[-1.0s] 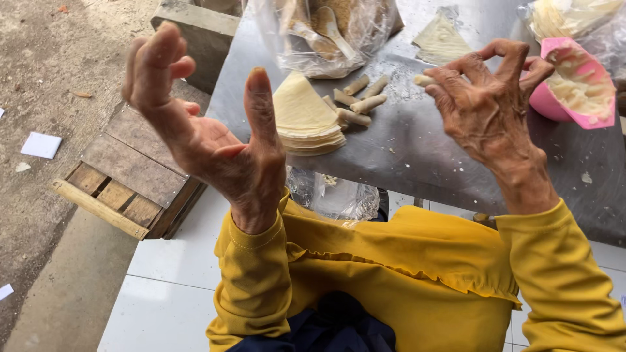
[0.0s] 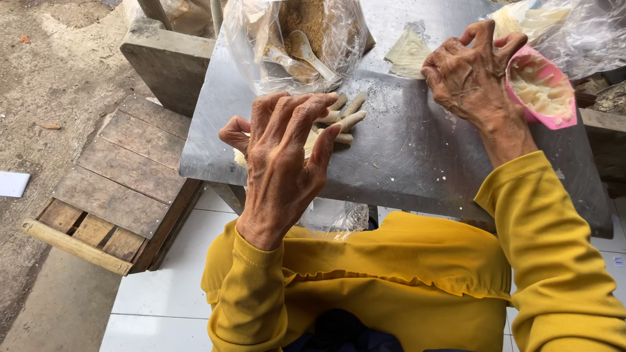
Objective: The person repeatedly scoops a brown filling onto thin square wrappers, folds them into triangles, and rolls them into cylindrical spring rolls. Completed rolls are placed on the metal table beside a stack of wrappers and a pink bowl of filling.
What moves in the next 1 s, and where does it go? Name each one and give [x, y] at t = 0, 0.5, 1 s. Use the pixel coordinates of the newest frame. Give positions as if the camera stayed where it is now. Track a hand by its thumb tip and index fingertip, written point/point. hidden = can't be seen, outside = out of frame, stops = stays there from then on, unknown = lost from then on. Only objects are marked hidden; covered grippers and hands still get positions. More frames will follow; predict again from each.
thin pale triangular wrapper: [410, 54] [416, 48] [450, 25]
left hand: [339, 130]/[332, 99] [348, 139]/[342, 105] [366, 149]/[368, 113]
right hand: [429, 75]/[434, 74] [443, 36]/[445, 38] [460, 45]/[471, 45]

